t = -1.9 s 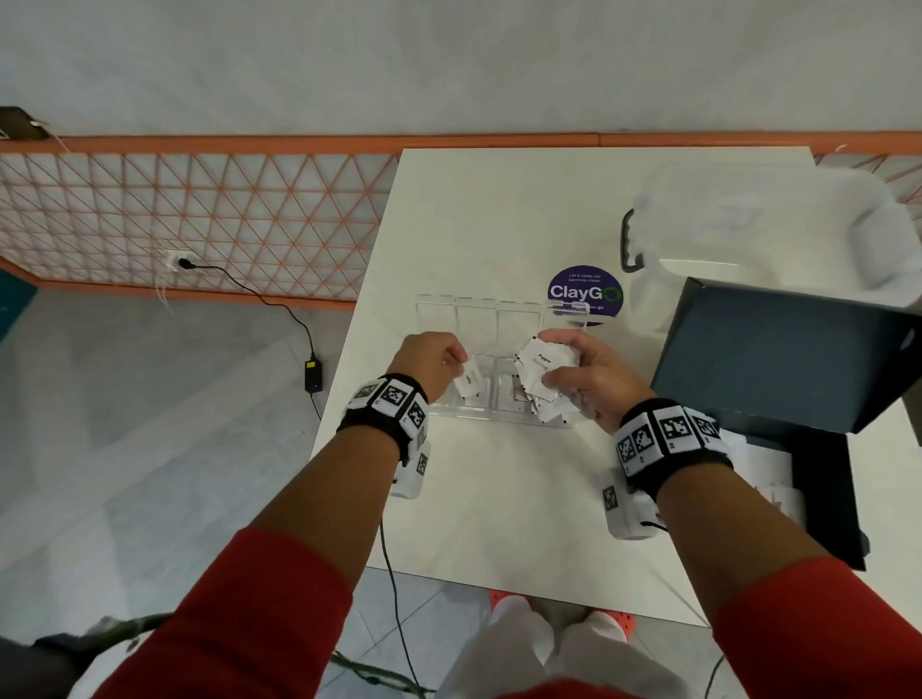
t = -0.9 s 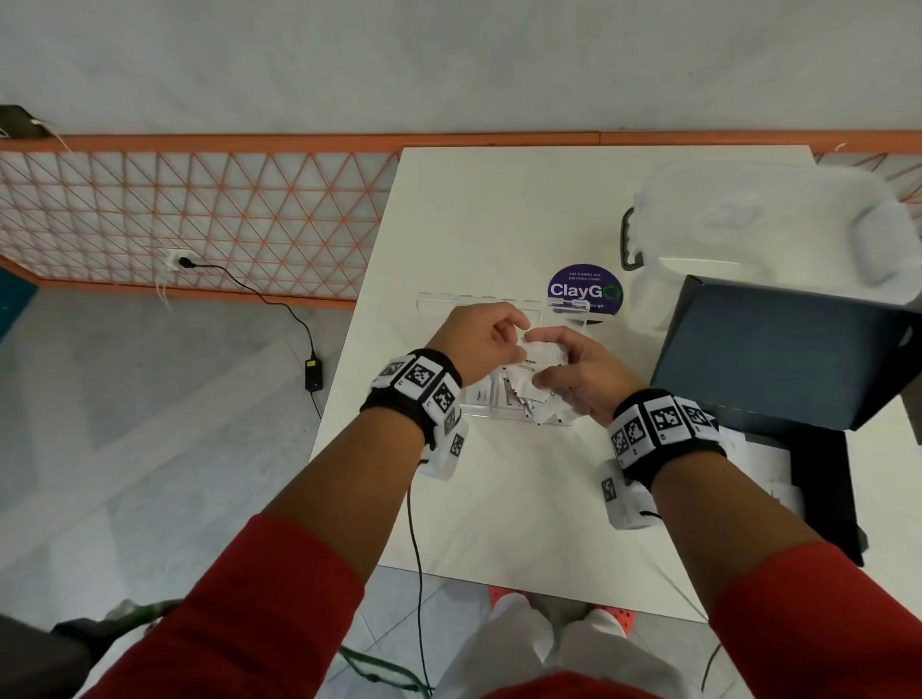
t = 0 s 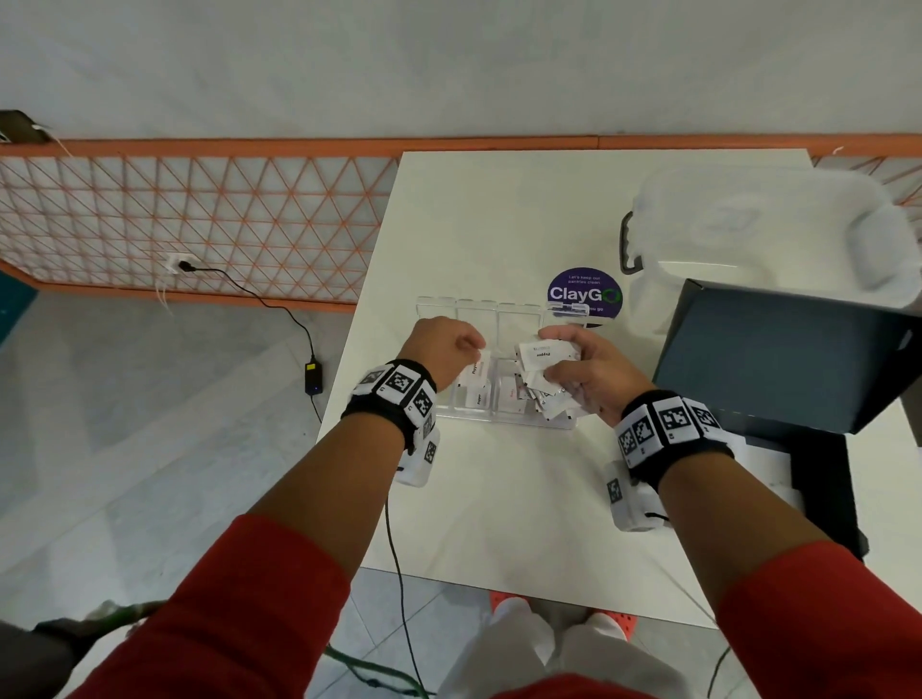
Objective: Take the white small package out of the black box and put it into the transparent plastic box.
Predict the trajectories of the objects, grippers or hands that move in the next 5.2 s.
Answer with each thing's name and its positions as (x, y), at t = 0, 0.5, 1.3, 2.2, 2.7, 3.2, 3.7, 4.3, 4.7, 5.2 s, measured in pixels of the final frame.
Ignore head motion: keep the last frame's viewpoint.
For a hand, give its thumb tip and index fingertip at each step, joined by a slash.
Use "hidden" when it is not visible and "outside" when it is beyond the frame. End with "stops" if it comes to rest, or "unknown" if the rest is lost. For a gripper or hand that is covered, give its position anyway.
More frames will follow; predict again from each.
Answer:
bunch of small white packets: (547, 376) (550, 372) (540, 380) (547, 378) (546, 374) (545, 362) (566, 355) (557, 363) stops
small white packet: (477, 370) (480, 393) (481, 400) hidden hidden hidden hidden hidden hidden hidden
small white packet: hidden hidden (517, 346) (478, 378) (478, 394) (483, 396) (483, 396) (483, 396) hidden hidden
small white packet: hidden hidden hidden hidden hidden hidden (540, 339) (510, 345) (473, 385) (477, 397)
left hand: (471, 350)/(482, 344) (474, 374)/(482, 380) (537, 362)/(523, 333) (461, 355)/(475, 347) (469, 368)/(482, 372) (541, 346)/(528, 329) (538, 342)/(534, 327) (499, 334)/(499, 328) (464, 364)/(468, 371) (477, 355)/(480, 356)
right hand: (542, 379)/(538, 340) (545, 374)/(542, 335) (535, 383)/(524, 341) (546, 381)/(539, 341) (542, 376)/(537, 335) (536, 363)/(549, 325) (550, 355)/(563, 316) (542, 357)/(556, 323) stops

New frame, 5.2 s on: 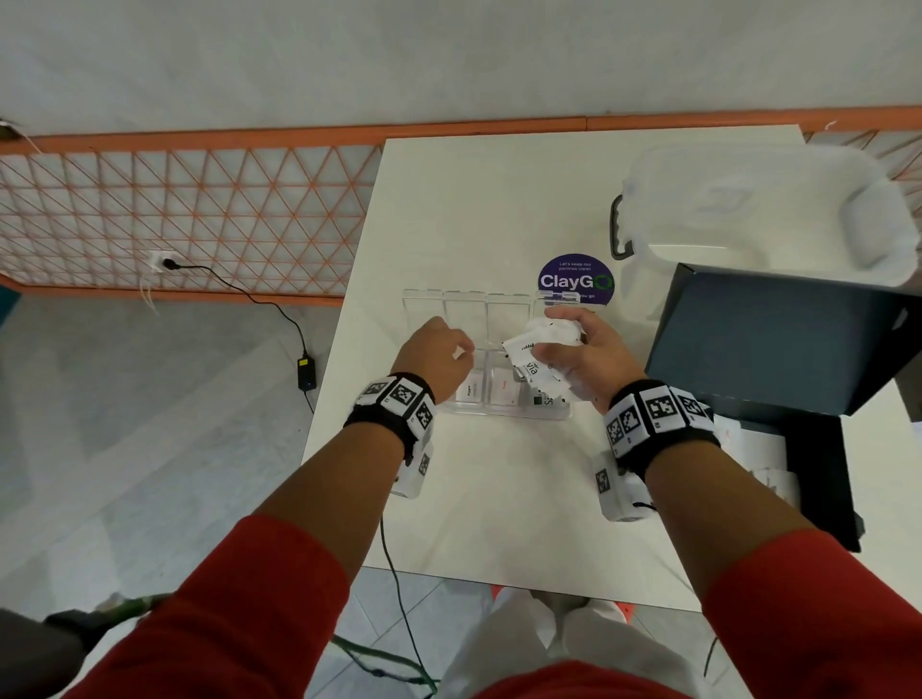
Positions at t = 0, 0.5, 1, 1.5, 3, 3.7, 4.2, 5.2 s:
bunch of small white packets: (545, 356) (537, 364) (541, 368) (552, 369) (585, 348) (618, 355) (618, 359) (553, 351)
small white packet: hidden (504, 348) (499, 332) (469, 384) hidden hidden (466, 385) hidden
white Stevia packet: hidden hidden (512, 373) (531, 371) (526, 344) (545, 387) (544, 391) (542, 397)
left hand: (467, 348)/(470, 349) (511, 369)/(495, 345) (481, 328)/(480, 317) (455, 359)/(468, 363) (519, 334)/(525, 330) (524, 383)/(537, 383) (549, 387)/(544, 392) (488, 384)/(523, 330)
right hand: (531, 351)/(543, 317) (515, 365)/(530, 325) (515, 375)/(528, 330) (528, 380)/(540, 333) (559, 358)/(576, 313) (601, 360)/(620, 317) (597, 364)/(617, 319) (528, 363)/(547, 319)

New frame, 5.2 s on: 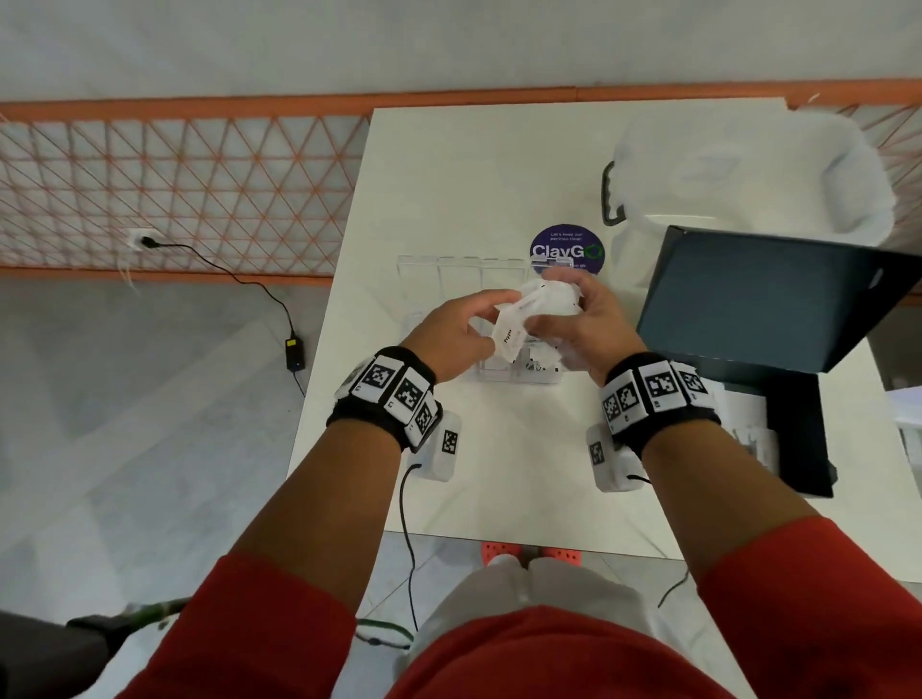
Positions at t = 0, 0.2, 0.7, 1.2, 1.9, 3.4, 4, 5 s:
bunch of small white packets: (547, 313) (544, 307) (525, 305) (519, 300) (511, 294) (531, 303) (531, 305) (522, 312)
small white packet: (507, 334) (497, 324) (458, 341) (456, 350) (455, 349) hidden hidden hidden
left hand: (484, 345)/(518, 292) (473, 325)/(509, 286) (456, 311)/(464, 304) (452, 326)/(462, 325) (490, 301)/(482, 282) (446, 312)/(453, 310) (467, 292)/(480, 297) (504, 306)/(510, 276)
right hand: (523, 325)/(541, 281) (519, 315)/(534, 271) (505, 311)/(520, 269) (498, 305)/(515, 266) (486, 313)/(500, 271) (510, 307)/(528, 267) (508, 308)/(527, 270) (500, 326)/(512, 285)

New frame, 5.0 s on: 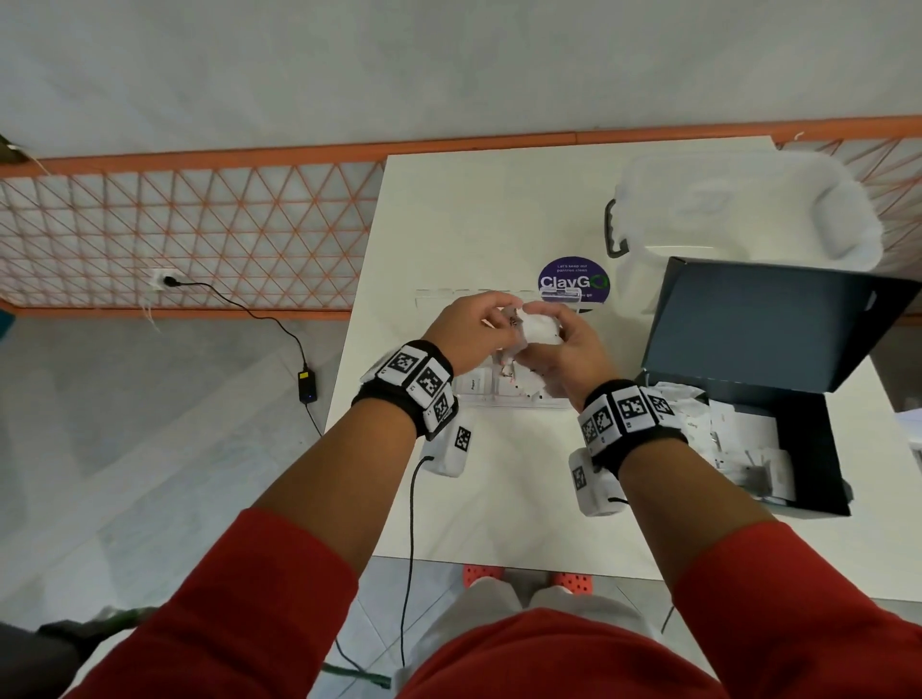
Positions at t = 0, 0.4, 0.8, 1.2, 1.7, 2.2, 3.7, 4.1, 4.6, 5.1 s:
bunch of small white packets: (536, 340) (571, 340) (619, 342) (623, 338) (611, 351) (623, 352) (623, 355) (618, 355) (596, 361) (622, 359)
white Stevia packet: (511, 323) (531, 319) (554, 372) (543, 327) (559, 333) (571, 366) (569, 371) (566, 370) (551, 379) (551, 379)
left hand: (518, 334)/(523, 306) (529, 327)/(518, 298) (544, 359)/(548, 341) (533, 324)/(539, 315) (548, 329)/(549, 313) (554, 369)/(555, 372) (549, 370)/(550, 364) (551, 387)/(546, 393) (567, 323)/(575, 316) (548, 355)/(551, 356)
right hand: (515, 353)/(525, 315) (557, 347)/(568, 308) (606, 345)/(621, 310) (607, 339)/(622, 300) (595, 354)/(605, 316) (609, 362)/(609, 322) (610, 363)/(618, 312) (603, 363)/(612, 313) (583, 371)/(584, 332) (612, 364)/(616, 322)

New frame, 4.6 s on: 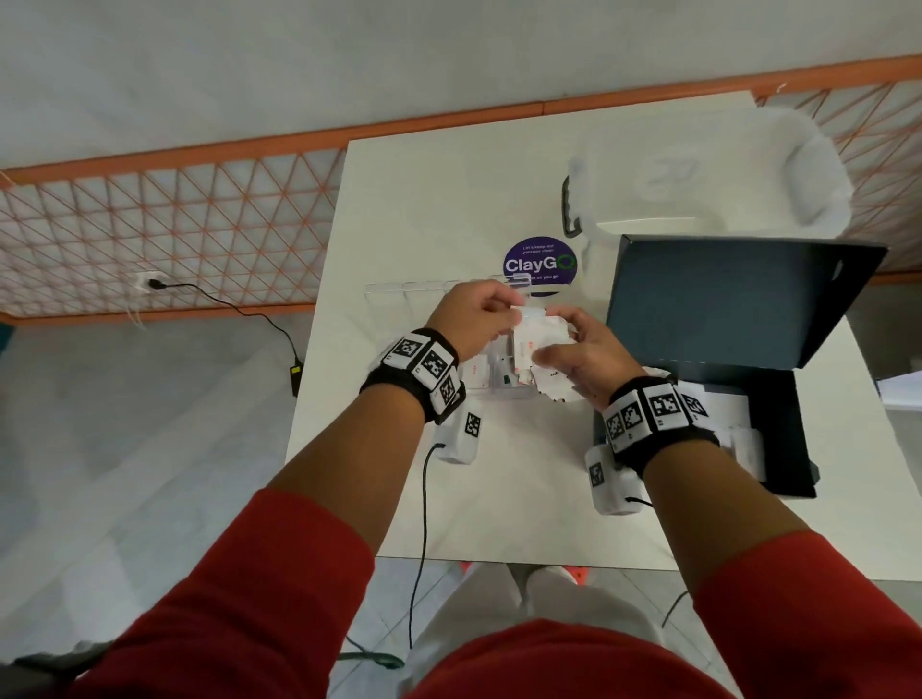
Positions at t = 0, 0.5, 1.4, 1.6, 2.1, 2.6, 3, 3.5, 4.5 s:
bunch of small white packets: (546, 350) (575, 346) (500, 338) (483, 341) (511, 339) (533, 333) (500, 333) (490, 337) (482, 334)
small white packet with red print: hidden hidden (463, 339) (428, 342) (446, 342) (474, 364) (466, 368) stops
small white packet: hidden hidden hidden hidden hidden hidden (488, 315) (451, 319) (378, 339)
left hand: (515, 311)/(522, 304) (505, 344)/(510, 344) (462, 327)/(464, 306) (414, 330)/(433, 309) (425, 341)/(432, 335) (453, 345)/(460, 354) (480, 318)/(471, 305) (440, 328)/(434, 312) (373, 338)/(373, 337)
right hand: (531, 362)/(534, 320) (565, 352)/(568, 308) (495, 353)/(489, 309) (479, 352)/(471, 311) (504, 346)/(504, 304) (529, 342)/(525, 299) (497, 343)/(488, 306) (490, 343)/(473, 305) (477, 335)/(472, 304)

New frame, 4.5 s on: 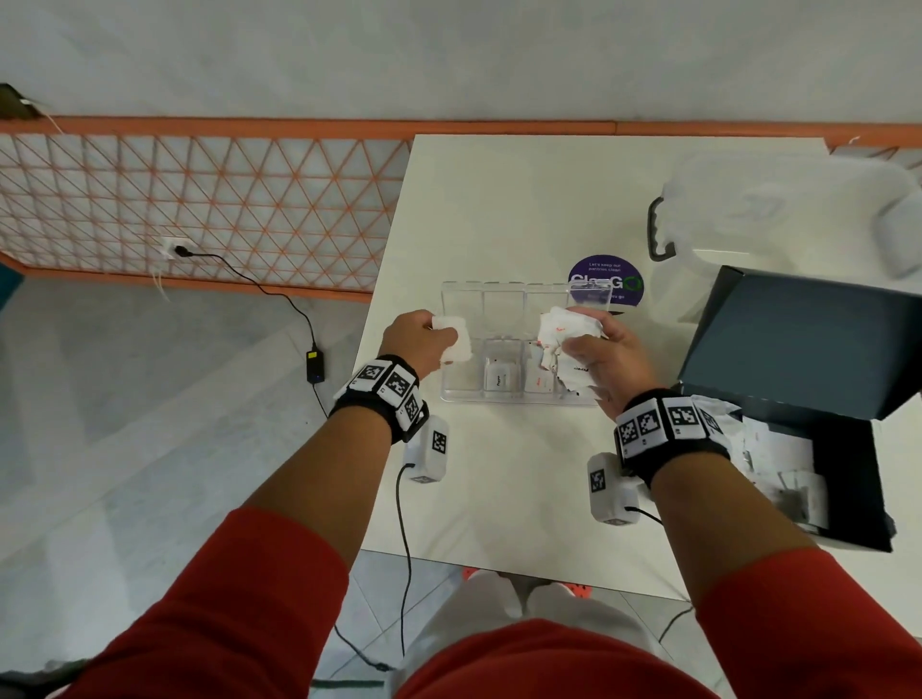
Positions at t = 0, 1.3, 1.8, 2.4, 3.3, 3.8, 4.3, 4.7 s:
bunch of small white packets: (569, 347) (568, 349) (582, 352) (613, 346) (582, 352) (575, 362) (572, 371) (568, 371)
small white packet: (452, 339) (472, 378) hidden hidden hidden hidden hidden hidden
small white packet with red print: hidden (554, 331) (547, 326) (544, 373) (537, 377) stops
small white packet: hidden hidden hidden (614, 326) (580, 331) (531, 335) (462, 354) (469, 368)
left hand: (448, 337)/(448, 336) (478, 327)/(477, 339) (546, 328)/(549, 316) (537, 349)/(548, 353) (562, 324)/(554, 318) (515, 340)/(529, 320) (462, 337)/(464, 329) (459, 349)/(468, 343)
right hand: (564, 348)/(563, 315) (565, 350)/(562, 318) (572, 354)/(571, 320) (613, 347)/(608, 313) (572, 358)/(572, 319) (562, 357)/(560, 325) (561, 363)/(559, 337) (560, 365)/(556, 337)

